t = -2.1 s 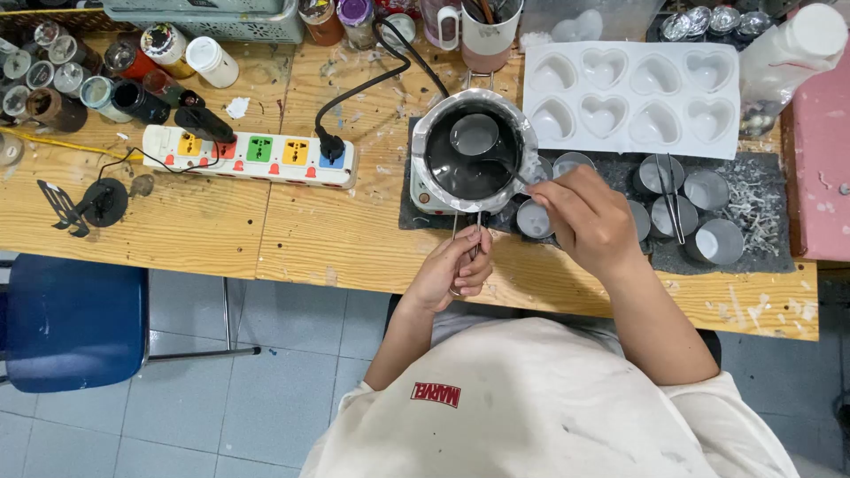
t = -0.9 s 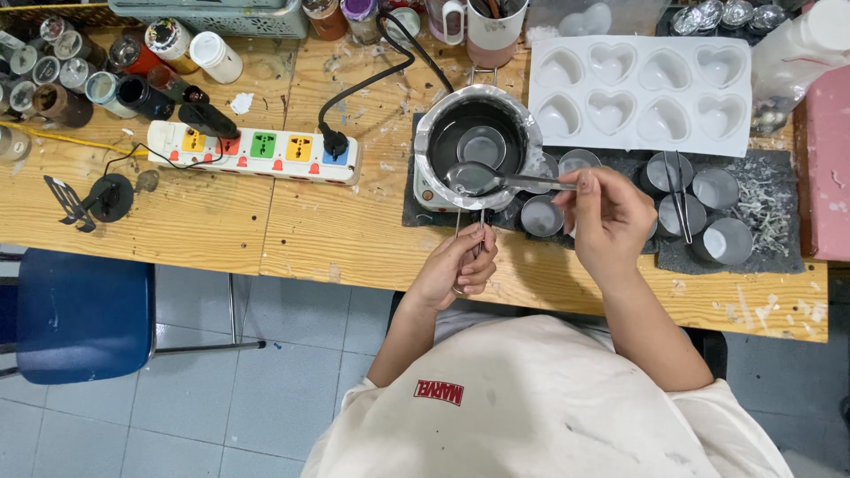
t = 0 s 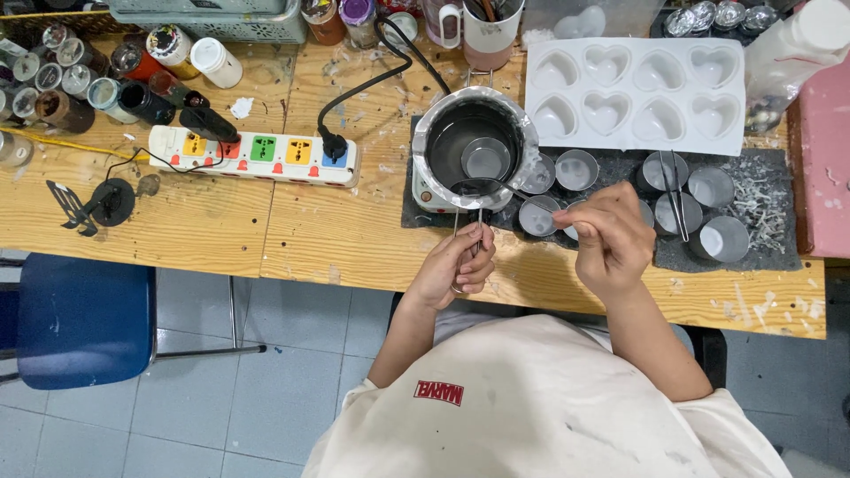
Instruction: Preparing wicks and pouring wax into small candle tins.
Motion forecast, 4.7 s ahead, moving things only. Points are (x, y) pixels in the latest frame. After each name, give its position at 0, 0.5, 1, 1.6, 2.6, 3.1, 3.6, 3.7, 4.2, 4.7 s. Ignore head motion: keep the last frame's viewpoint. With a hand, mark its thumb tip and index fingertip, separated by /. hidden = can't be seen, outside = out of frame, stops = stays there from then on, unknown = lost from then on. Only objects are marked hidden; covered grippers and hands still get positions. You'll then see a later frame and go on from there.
metal spoon: (513, 194) (511, 197) (511, 176) (607, 167) (842, 198) (787, 181) (529, 164) (524, 161) (526, 163) (529, 156)
small round candle tin: (485, 159) (485, 159) (485, 159) (485, 159) (485, 159) (485, 159) (485, 159) (493, 176) (474, 172) (464, 180)
right hand: (570, 214)/(564, 215) (557, 229)/(556, 227) (591, 159)/(571, 167) (713, 155)/(684, 163) outside outside (580, 193)/(577, 192) (548, 196)/(553, 188) (577, 155)/(565, 154) (584, 156)/(569, 153)

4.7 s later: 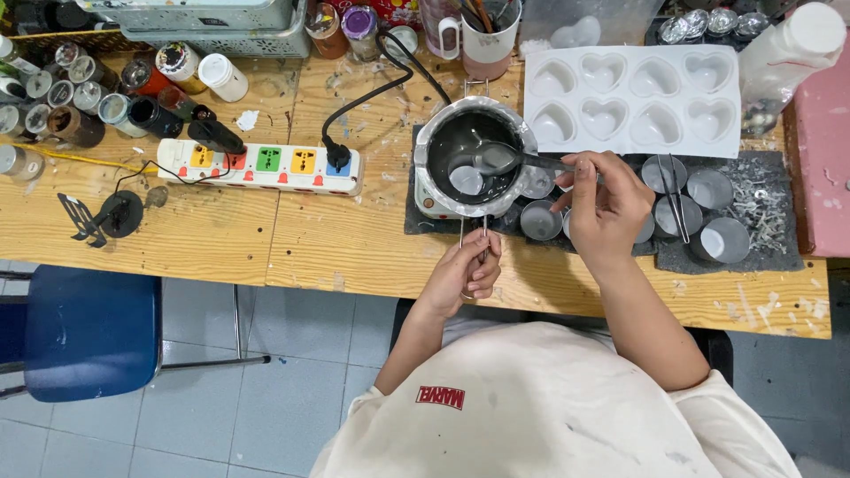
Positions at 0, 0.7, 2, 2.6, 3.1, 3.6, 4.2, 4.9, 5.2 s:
metal spoon: (529, 161) (511, 166) (511, 162) (511, 170) (522, 161) (529, 135) (517, 166) (524, 153) (512, 153)
small round candle tin: (466, 181) (452, 178) (482, 163) (464, 172) (465, 166) (487, 147) (463, 170) (457, 160) (457, 160)
right hand: (582, 160)/(567, 158) (569, 177)/(553, 176) (524, 188)/(522, 184) (581, 150)/(562, 155) (595, 146)/(574, 150) (578, 155)/(567, 153) (535, 189)/(534, 185) (555, 198)/(559, 191) (554, 181)/(550, 163)

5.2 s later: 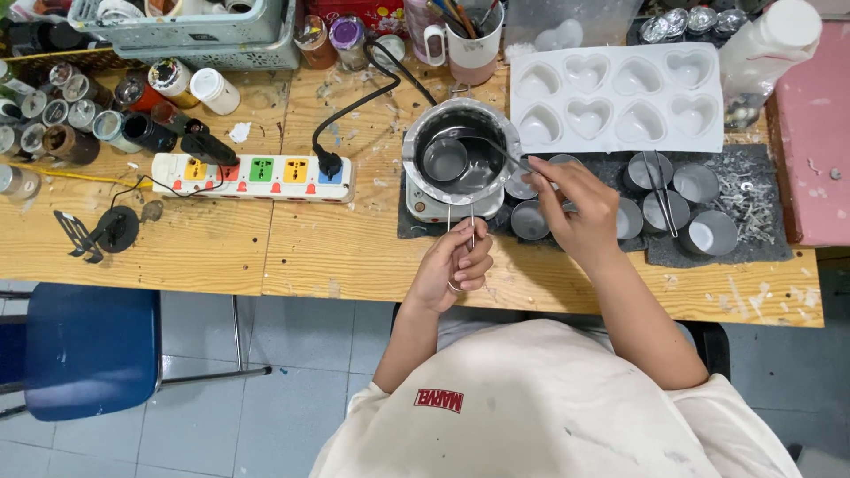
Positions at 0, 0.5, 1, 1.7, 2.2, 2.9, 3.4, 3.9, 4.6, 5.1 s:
metal tweezers: (660, 195) (660, 195) (675, 194) (541, 127) (448, 107) (499, 112) (496, 115) (514, 116) (519, 123) (541, 72)
small round candle tin: (445, 159) (445, 159) (445, 159) (445, 159) (435, 160) (467, 131) (469, 105) (490, 93) (492, 111) (495, 110)
right hand: (539, 176)/(534, 158) (700, 180)/(705, 181) (670, 204)/(687, 202) (529, 128)/(540, 115) (442, 118)/(449, 93) (496, 116)/(492, 97) (521, 131)/(492, 130) (533, 128)/(518, 132) (540, 148)/(528, 151) (536, 71)/(550, 53)

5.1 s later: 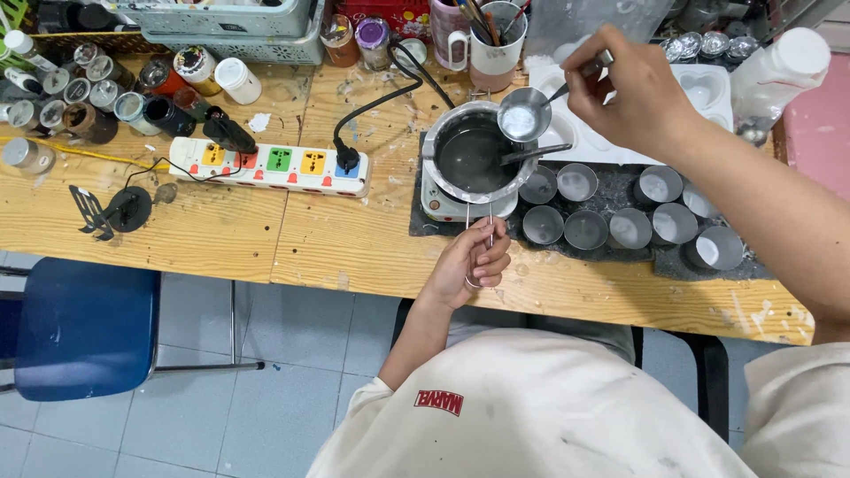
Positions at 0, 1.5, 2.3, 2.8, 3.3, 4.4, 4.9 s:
metal tweezers: (574, 81) (538, 121) (530, 132) (563, 86) (590, 64) (593, 74) (683, 114)
small round candle tin: (523, 116) (499, 98) (500, 120) (506, 123) (524, 102) (549, 96) (616, 131)
right hand: (568, 80)/(584, 64) (532, 133)/(550, 145) (530, 155)/(537, 161) (564, 72)/(565, 67) (585, 55)/(586, 50) (590, 75)/(600, 57) (686, 102)/(704, 91)

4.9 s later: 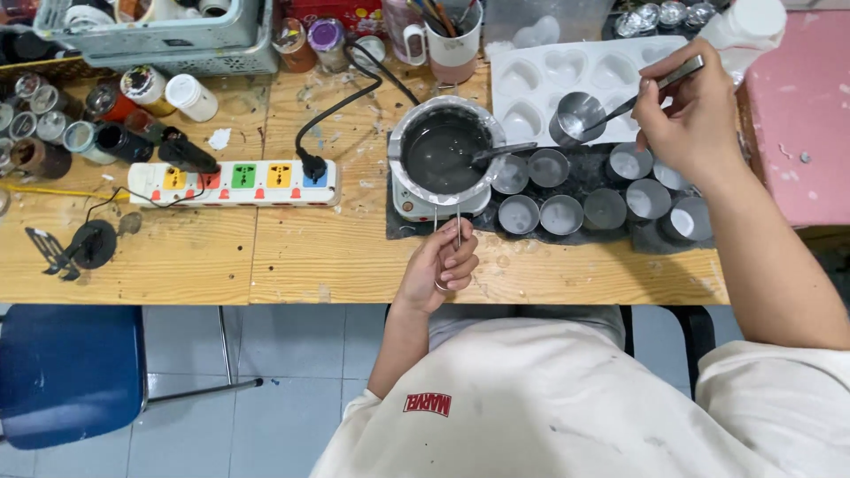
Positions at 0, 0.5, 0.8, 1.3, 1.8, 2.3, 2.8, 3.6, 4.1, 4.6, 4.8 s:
metal tweezers: (640, 97) (633, 150) (654, 152) (612, 197) (622, 193) (652, 97) (484, 91) (474, 100) (468, 106) (649, 138) (692, 166)
small round candle tin: (578, 118) (593, 160) (590, 167) stops
small round candle tin: (560, 215) (560, 215) (560, 215) (560, 215) (561, 208) (555, 128) (449, 135) (440, 154) (435, 166) stops
right hand: (642, 85)/(658, 73) (634, 146)/(644, 138) (646, 153)/(662, 139) (606, 199)/(615, 187) (626, 187)/(645, 170) (664, 77)/(694, 61) (481, 79)/(489, 54) (459, 181)/(440, 170) (458, 124)/(458, 96) (660, 147)/(671, 134) (701, 179)/(720, 174)

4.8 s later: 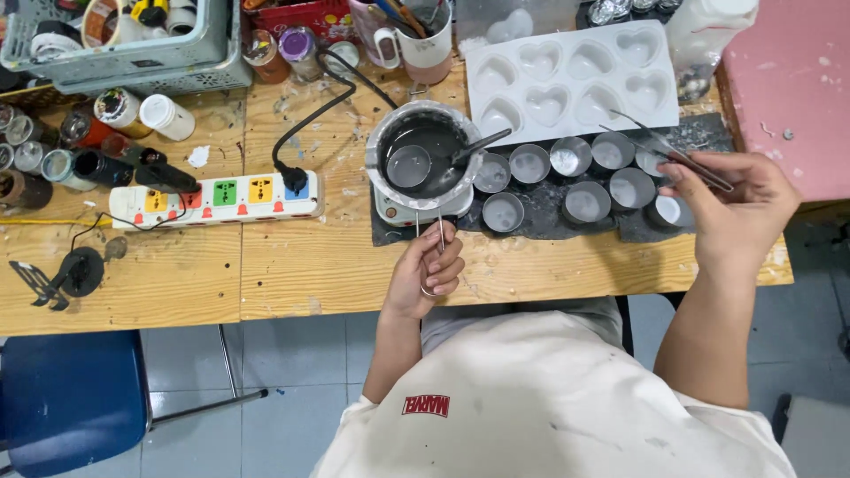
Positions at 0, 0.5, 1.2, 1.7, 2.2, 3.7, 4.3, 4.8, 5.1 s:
metal spoon: (478, 145) (478, 145) (478, 145) (471, 136) (470, 155) (455, 167) (446, 184) (433, 179) (438, 173)
metal tweezers: (668, 151) (633, 173) (627, 183) stops
small round candle tin: (408, 166) (408, 166) (408, 166) (408, 166) (408, 166) (436, 164) (431, 149) (426, 149) (436, 148)
right hand: (678, 164)/(697, 158) (632, 183)/(642, 192) (543, 172)/(548, 137) (499, 138)/(486, 131) (490, 150)/(484, 148) (493, 170)/(487, 170) (458, 202)/(454, 190) (450, 218)/(444, 202) (451, 217)/(444, 195)

